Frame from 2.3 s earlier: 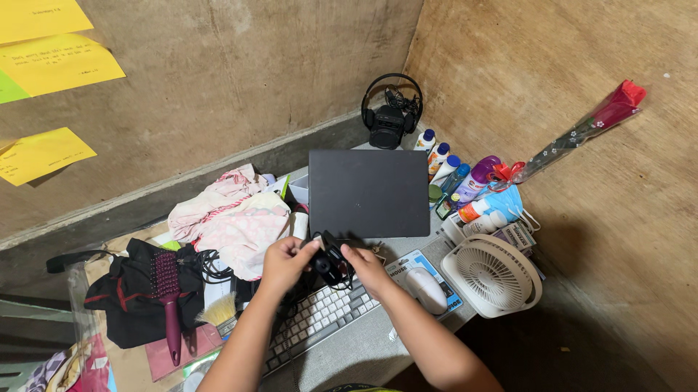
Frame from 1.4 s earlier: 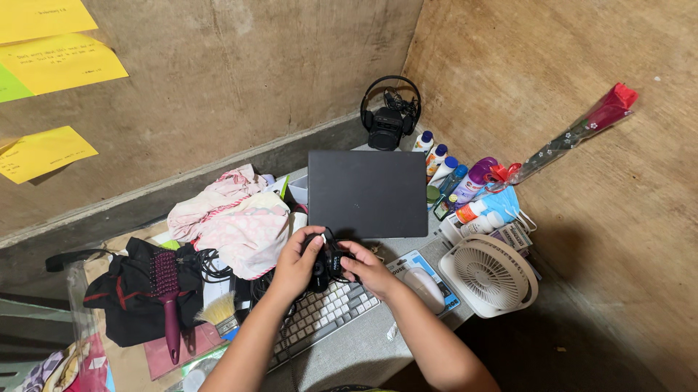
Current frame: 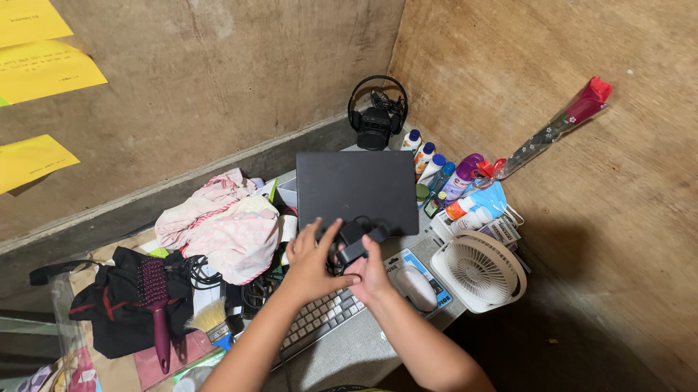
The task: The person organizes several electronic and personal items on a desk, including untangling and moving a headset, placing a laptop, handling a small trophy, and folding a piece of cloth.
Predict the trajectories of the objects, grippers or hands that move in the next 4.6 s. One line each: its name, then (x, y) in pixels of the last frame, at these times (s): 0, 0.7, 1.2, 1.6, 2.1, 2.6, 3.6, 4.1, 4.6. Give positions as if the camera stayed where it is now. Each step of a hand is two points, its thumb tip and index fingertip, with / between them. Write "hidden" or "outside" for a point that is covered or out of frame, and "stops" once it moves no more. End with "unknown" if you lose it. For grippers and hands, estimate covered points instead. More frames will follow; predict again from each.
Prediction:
black power adapter with coiled cable: (356, 247) (344, 202) (369, 145) (378, 115) (377, 108) (378, 104) stops
left hand: (353, 279)/(339, 220) (326, 202)/(313, 177) (359, 162)/(365, 141) (366, 124)/(370, 109) (367, 115)/(370, 101) (370, 111)/(367, 102) (371, 111)/(365, 99) (362, 123)/(364, 113) (359, 130)/(363, 116)
right hand: (365, 237)/(344, 237) (372, 204)/(356, 210) (384, 144)/(372, 157) (393, 122)/(387, 133) (391, 115)/(387, 124) (386, 112)/(391, 111) (386, 108)/(395, 111) (389, 109)/(399, 115) (381, 111)/(389, 116)

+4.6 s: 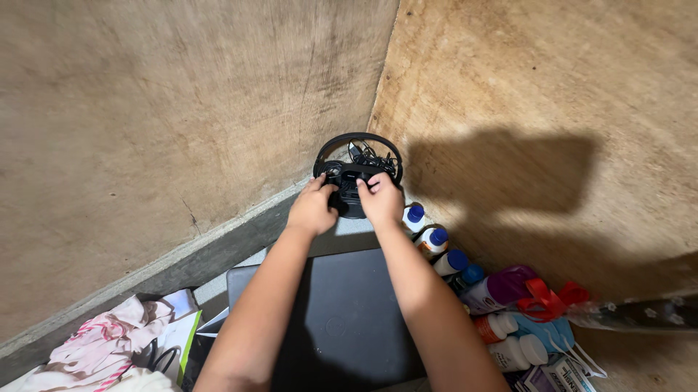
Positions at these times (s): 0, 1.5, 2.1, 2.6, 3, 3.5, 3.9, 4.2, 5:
white tube with yellow cap: outside outside outside outside outside outside (471, 391) (440, 345) (439, 336)
left hand: (330, 211)/(335, 187) outside outside outside outside outside outside outside outside
right hand: (360, 181)/(373, 186) outside outside outside outside outside outside/(490, 384) (467, 339)/(464, 335) (413, 357)/(424, 361)

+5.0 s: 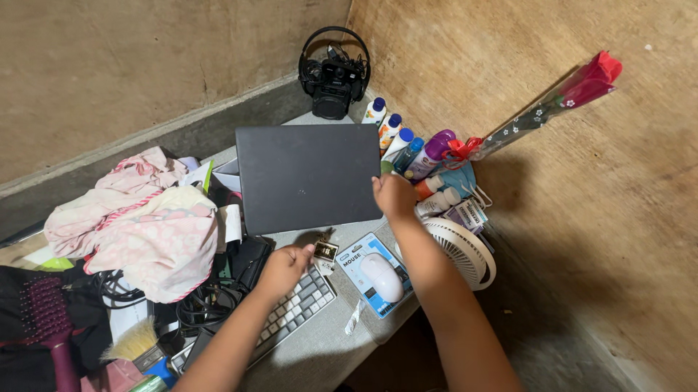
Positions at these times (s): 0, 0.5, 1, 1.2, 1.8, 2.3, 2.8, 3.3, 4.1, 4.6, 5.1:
small black and gold box: (325, 252) (324, 249) (323, 251) (325, 257) (465, 223) (485, 218) (480, 213) (484, 212) (482, 208) stops
left hand: (310, 253)/(306, 270) (289, 283)/(291, 264) (294, 286)/(295, 267) (315, 279)/(309, 242) (454, 236)/(459, 197) (446, 222)/(459, 203) (442, 224)/(444, 203) (426, 226)/(430, 206) (424, 214)/(423, 195) (291, 243)/(295, 257) (265, 303)/(267, 293)
right hand: (374, 180)/(382, 185) (331, 259)/(331, 238) (324, 265)/(328, 240) (326, 272)/(332, 244) (461, 243)/(473, 216) (481, 227)/(490, 215) (473, 227)/(491, 210) (477, 219)/(496, 212) (481, 210)/(475, 215) (323, 277)/(322, 255) (313, 260)/(313, 255)

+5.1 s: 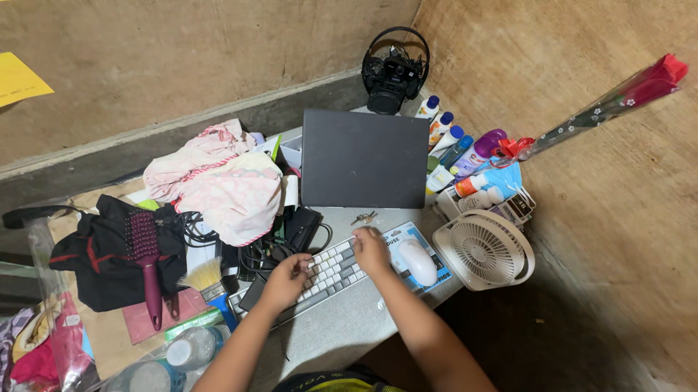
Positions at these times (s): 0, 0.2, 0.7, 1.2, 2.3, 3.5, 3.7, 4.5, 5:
bunch of metal keys: (364, 218) (364, 220) (360, 228) (401, 224) (524, 221) hidden hidden hidden hidden
left hand: (308, 269)/(311, 261) (304, 279)/(307, 265) (321, 272)/(326, 260) (412, 235)/(413, 235) (523, 209)/(517, 209) (379, 202)/(386, 200) (313, 215)/(319, 213) (280, 281)/(267, 261) (283, 272)/(274, 254)
right hand: (354, 239)/(355, 235) (362, 230)/(363, 219) (360, 228)/(364, 226) (410, 222)/(411, 221) (532, 227)/(533, 229) (415, 217)/(406, 224) (343, 222)/(338, 225) (313, 275)/(314, 254) (315, 261)/(317, 259)

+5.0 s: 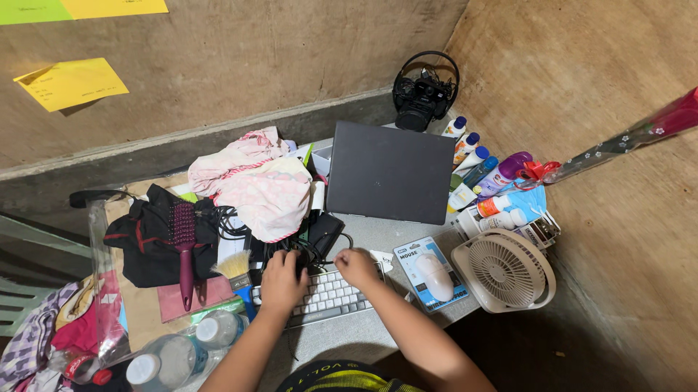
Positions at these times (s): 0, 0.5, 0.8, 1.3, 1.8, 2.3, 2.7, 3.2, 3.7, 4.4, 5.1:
black zip wallet: (323, 234) (320, 235) (323, 237) (328, 241) (351, 231) (354, 256) (346, 249) (353, 288) (332, 272) (333, 242) (363, 249)
left hand: (305, 271)/(297, 253) (318, 272)/(315, 259) (310, 270)/(306, 257) (320, 264)/(315, 255) (334, 245)/(329, 239) (353, 275)/(346, 239) (354, 250)/(344, 233) (358, 295)/(359, 274) (333, 268)/(339, 255) (317, 228)/(339, 233) (347, 257)/(359, 233)
right hand: (334, 266)/(336, 264) (330, 227)/(339, 222) (326, 233)/(340, 237) (326, 243)/(339, 232) (365, 232)/(371, 220) (363, 261)/(363, 237) (370, 243)/(363, 231) (358, 239)/(348, 246) (371, 257)/(371, 254) (344, 293)/(350, 286) (395, 245)/(382, 236)

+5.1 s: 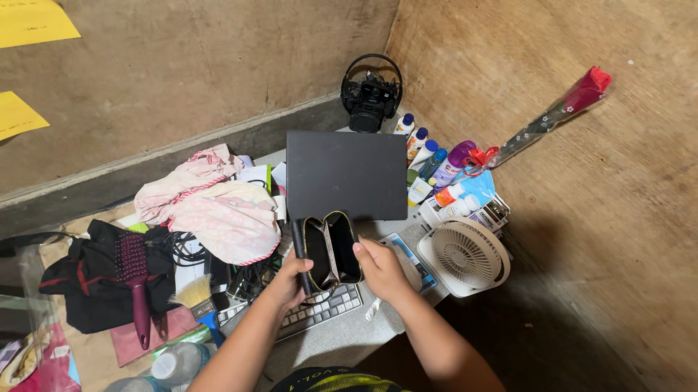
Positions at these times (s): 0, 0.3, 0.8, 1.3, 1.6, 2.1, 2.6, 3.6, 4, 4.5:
black zip wallet: (326, 252) (327, 248) (309, 241) (290, 239) (302, 246) (333, 311) (339, 273) (355, 269) (353, 265) (382, 261)
white desk fan: (464, 256) (464, 256) (464, 256) (464, 256) (464, 256) (464, 256) (464, 256) (455, 252) (426, 245) (429, 237)
left hand: (310, 262)/(321, 236) (308, 249)/(316, 231) (301, 235)/(292, 224) (283, 229)/(278, 217) (299, 237)/(291, 219) (339, 306)/(348, 283) (343, 273)/(339, 246) (361, 268)/(357, 244) (359, 264)/(356, 241) (388, 261)/(384, 237)
right hand: (355, 243)/(342, 236) (356, 243)/(343, 240) (311, 291)/(312, 271) (339, 250)/(336, 248) (351, 239)/(346, 234) (344, 256)/(334, 255) (355, 267)/(346, 237) (462, 240)/(470, 238) (434, 234)/(443, 233) (435, 220)/(443, 221)

